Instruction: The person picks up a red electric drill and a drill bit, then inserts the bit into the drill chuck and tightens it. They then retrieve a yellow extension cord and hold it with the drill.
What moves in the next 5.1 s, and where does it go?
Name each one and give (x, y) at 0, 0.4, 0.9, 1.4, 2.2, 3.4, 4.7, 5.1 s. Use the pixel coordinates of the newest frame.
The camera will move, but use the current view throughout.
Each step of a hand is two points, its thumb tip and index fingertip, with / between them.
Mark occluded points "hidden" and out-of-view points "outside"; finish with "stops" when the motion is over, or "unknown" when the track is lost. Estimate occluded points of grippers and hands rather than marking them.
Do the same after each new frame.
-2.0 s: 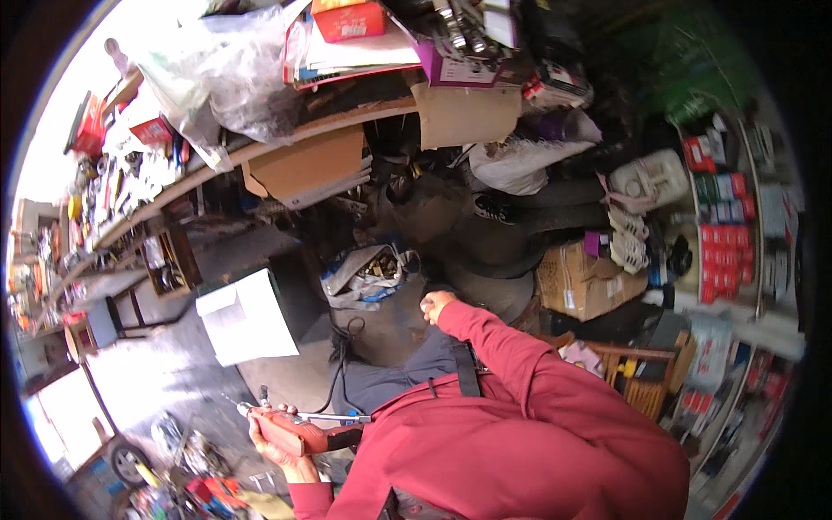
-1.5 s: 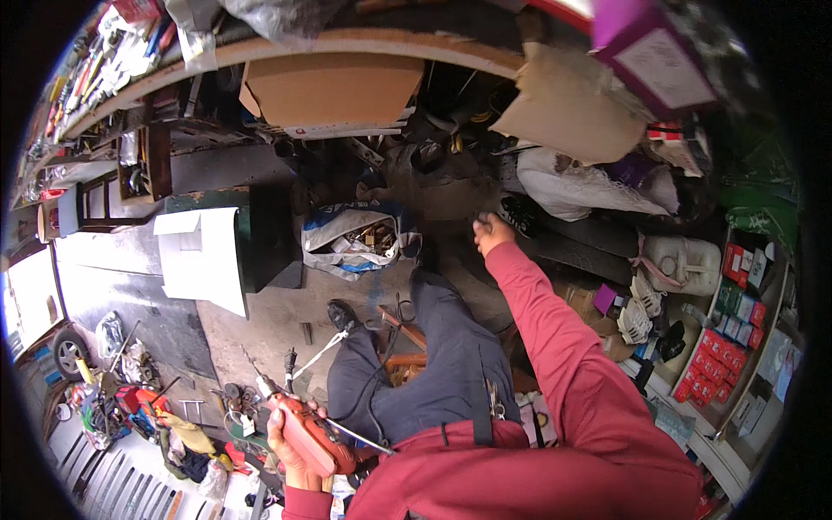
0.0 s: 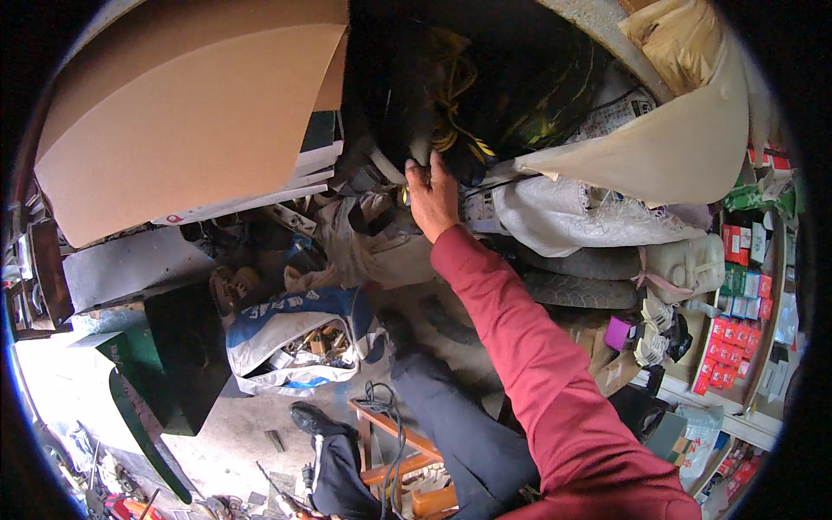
red electric drill: (294, 507) (295, 501) (301, 499) outside outside hidden hidden hidden
yellow extension cord: (452, 110) (452, 110) (459, 108) (479, 126) (547, 396) hidden hidden hidden
left hand: outside/(325, 519) (296, 515)/(324, 512) (300, 514)/(328, 510) outside/(327, 516) outside unknown
right hand: (409, 160)/(424, 150) (447, 163)/(449, 154) (439, 140)/(428, 135) (489, 110)/(490, 99) (623, 398)/(611, 366) unknown

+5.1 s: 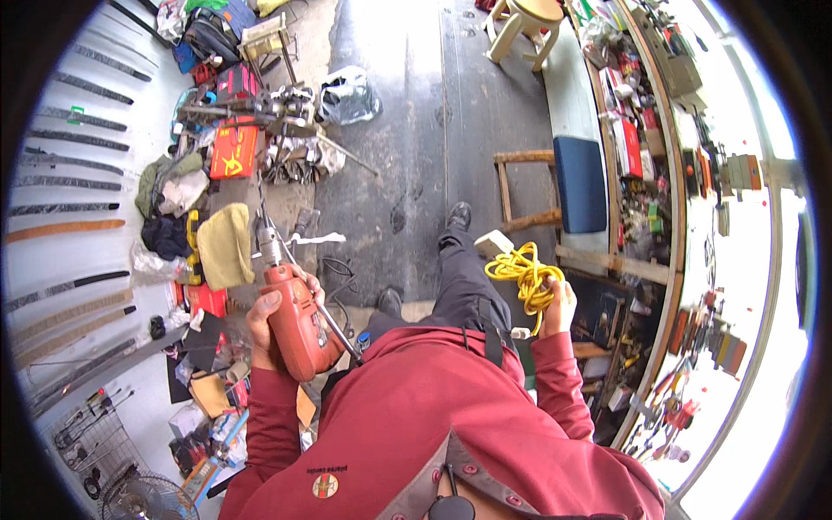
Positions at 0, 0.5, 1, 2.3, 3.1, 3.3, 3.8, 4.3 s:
red electric drill: (295, 321) (367, 65) outside outside (517, 125) (504, 189) (410, 344) (390, 422)
yellow extension cord: (526, 274) (538, 165) (539, 89) outside (445, 171) (435, 242) (356, 379) (354, 426)
left hand: (271, 294)/(299, 273) (340, 32)/(360, 46) outside outside (509, 142)/(480, 161) (493, 207)/(468, 218) (399, 371)/(387, 356) (388, 443)/(373, 424)
right hand: (552, 278)/(547, 276) (546, 156)/(554, 162) (541, 82)/(552, 88) outside (447, 169)/(443, 175) (465, 230)/(462, 247) (395, 376)/(390, 373) (309, 355)/(309, 340)

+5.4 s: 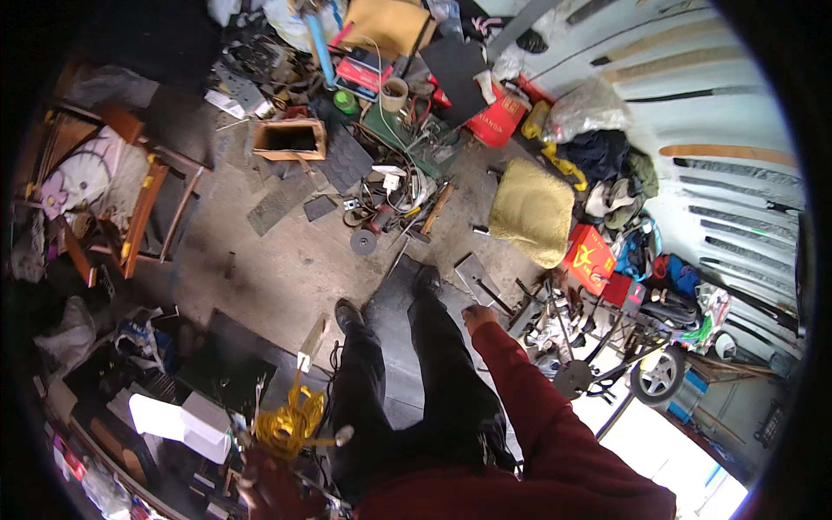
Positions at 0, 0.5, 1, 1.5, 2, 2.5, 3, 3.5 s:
red electric drill: (276, 485) (278, 475) (282, 465) (285, 454) (359, 497) (506, 508) (586, 519) (635, 499)
yellow extension cord: (291, 422) (307, 377) (323, 376) (338, 418) (413, 467) (516, 493) (584, 515) (630, 501)
wooden-handled hammer: (434, 213) (434, 213) (449, 265) (455, 361) (469, 469) (448, 508) outside (510, 510)
left hand: (250, 476)/(268, 464) (275, 405)/(288, 404) (289, 396)/(300, 394) (289, 435)/(300, 428) (383, 490)/(385, 464) (525, 504)/(513, 488) (595, 519)/(587, 508) (639, 499)/(633, 494)
right hand: (463, 309)/(466, 313) (437, 225)/(446, 222) (427, 268)/(429, 268) (425, 366)/(428, 358) (447, 447)/(452, 443) (433, 491)/(439, 489) outside/(490, 518) (500, 504)/(494, 499)

